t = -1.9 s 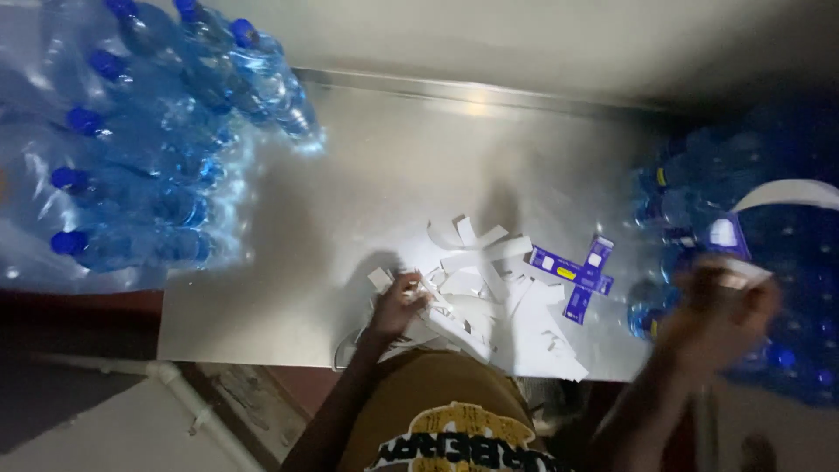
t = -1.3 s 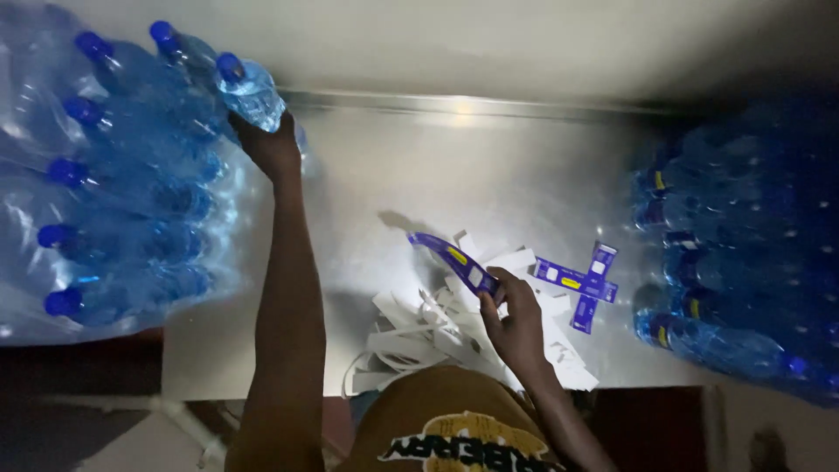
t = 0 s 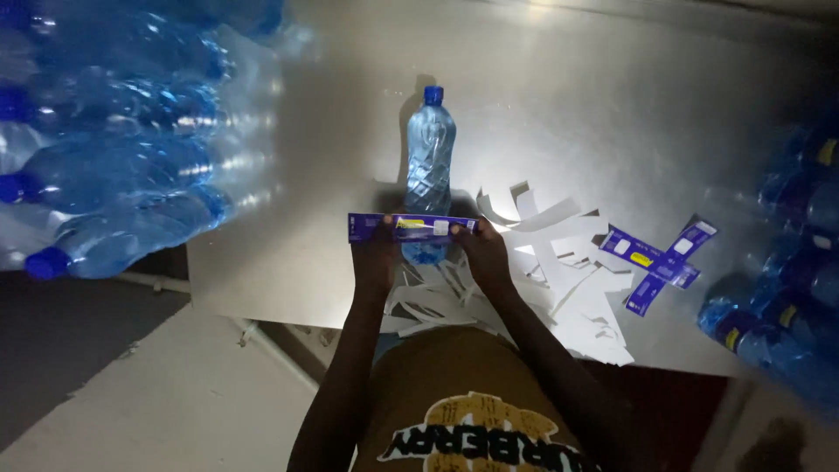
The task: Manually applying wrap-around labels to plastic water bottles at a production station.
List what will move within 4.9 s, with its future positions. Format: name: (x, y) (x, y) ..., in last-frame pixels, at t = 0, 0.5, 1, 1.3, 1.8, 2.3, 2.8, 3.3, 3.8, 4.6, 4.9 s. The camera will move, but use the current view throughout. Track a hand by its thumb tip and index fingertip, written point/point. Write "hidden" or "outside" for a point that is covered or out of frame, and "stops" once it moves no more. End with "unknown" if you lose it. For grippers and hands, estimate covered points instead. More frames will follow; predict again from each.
clear blue water bottle with blue cap: (429, 173) (429, 173) (429, 173) (429, 173) (435, 163) (417, 173) (451, 171) (546, 199) (794, 254) outside outside
purple label with white back: (412, 228) (438, 224) (440, 222) (442, 221) (430, 221) (420, 228) (442, 236) (512, 288) (767, 223) (774, 242) (774, 242)
left hand: (399, 212)/(394, 217) (423, 215)/(420, 217) (425, 210)/(420, 214) (426, 209)/(418, 212) (407, 207)/(403, 209) (400, 232)/(407, 228) (415, 217)/(404, 212) (493, 241)/(479, 221) (424, 218)/(428, 216) (465, 238)/(464, 238) (469, 247)/(464, 242)
right hand: (450, 226)/(453, 226) (482, 214)/(477, 224) (486, 215)/(478, 224) (487, 213)/(480, 220) (457, 200)/(458, 202) (431, 248)/(431, 205) (461, 150)/(433, 146) (556, 187)/(529, 164) (800, 242)/(788, 257) (743, 246)/(776, 264) (683, 259)/(681, 259)

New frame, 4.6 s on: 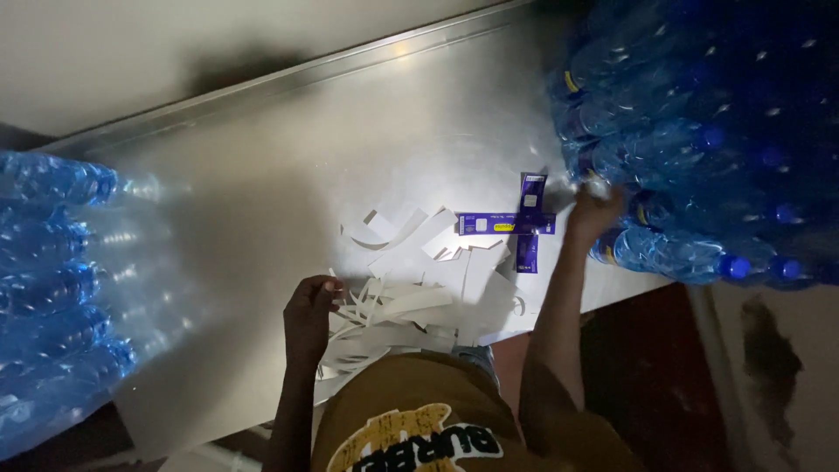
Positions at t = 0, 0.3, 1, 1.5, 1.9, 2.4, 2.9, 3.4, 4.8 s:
clear blue water bottle with blue cap: (50, 180) (50, 180) (50, 180) (50, 180) (50, 180) (50, 180) (50, 180) (50, 180) (266, 230)
purple label with white back: (505, 224) (506, 224) (359, 296) (360, 361) (350, 346) (184, 340) (318, 397) (566, 290) (266, 255)
left hand: (328, 281)/(334, 282) (329, 286)/(332, 285) (337, 266)/(338, 259) (359, 327)/(361, 324) (329, 313)/(330, 312) (165, 344)/(147, 342) (341, 356)/(321, 333) (263, 293)/(276, 291) (282, 218)/(265, 226)
right hand: (581, 179)/(613, 180) (551, 212)/(551, 213) (409, 301)/(409, 273) (377, 316)/(375, 319) (358, 335)/(379, 283) (408, 317)/(404, 281) (323, 356)/(327, 333) (651, 235)/(601, 223) (365, 259)/(361, 231)

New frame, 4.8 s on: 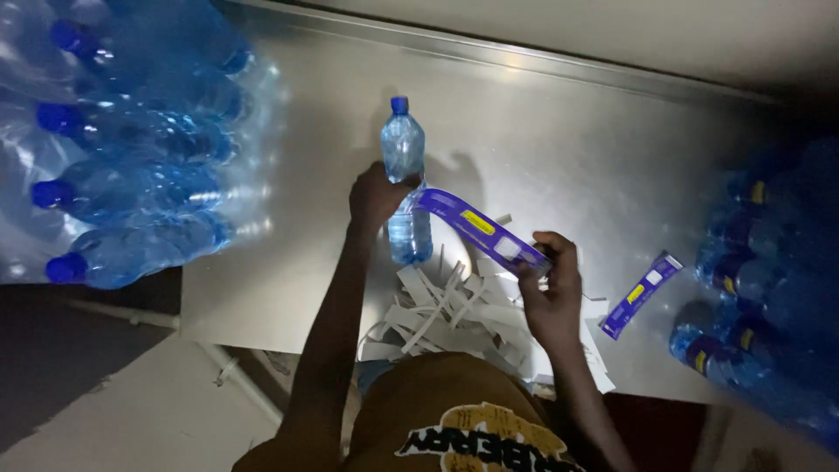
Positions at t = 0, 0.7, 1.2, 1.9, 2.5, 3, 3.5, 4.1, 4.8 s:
clear blue water bottle with blue cap: (406, 181) (422, 187) (422, 187) (422, 187) (411, 190) (392, 191) (409, 190) (561, 306) (603, 329)
purple label with white back: (481, 228) (419, 236) (412, 244) (416, 239) (402, 242) (392, 241) (398, 240) (497, 356) (519, 353)
left hand: (426, 177)/(396, 174) (404, 227)/(396, 231) (405, 232)/(393, 232) (406, 229)/(397, 224) (389, 223)/(372, 233) (406, 244)/(401, 241) (396, 232)/(387, 230) (478, 323)/(473, 290) (526, 325)/(525, 313)
right hand: (523, 264)/(535, 238) (460, 238)/(469, 219) (463, 233)/(470, 230) (466, 227)/(475, 226) (439, 216)/(442, 213) (415, 215)/(415, 202) (396, 183)/(400, 176) (609, 288)/(527, 262) (641, 290)/(587, 248)

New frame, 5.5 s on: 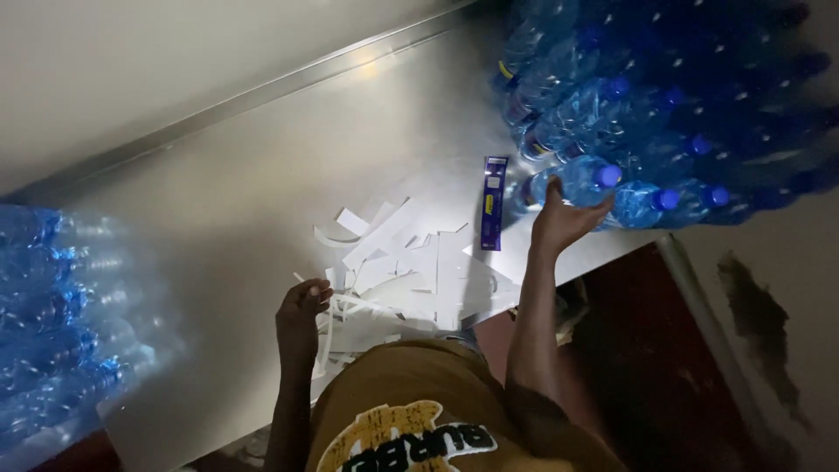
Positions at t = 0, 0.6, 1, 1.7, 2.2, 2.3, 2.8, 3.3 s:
clear blue water bottle with blue cap: (566, 185) (589, 164) stops
purple label with white back: (530, 193) (547, 180) stops
purple label with white back: (493, 203) (493, 203) (489, 203) (455, 186) (399, 262) (396, 291) (354, 271) (342, 269)
left hand: (316, 286)/(319, 281) (317, 289)/(320, 286) (320, 293)/(327, 287) (310, 281)/(320, 271) (372, 234)/(369, 215) (373, 247)/(369, 223) (332, 255)/(337, 239) (331, 253)/(334, 248)
right hand: (550, 183)/(607, 188) (536, 191)/(586, 183) (482, 191)/(503, 188) (468, 153)/(468, 151) (403, 210)/(386, 206) (406, 215)/(387, 209) (375, 242)/(376, 234) (340, 278)/(353, 226)

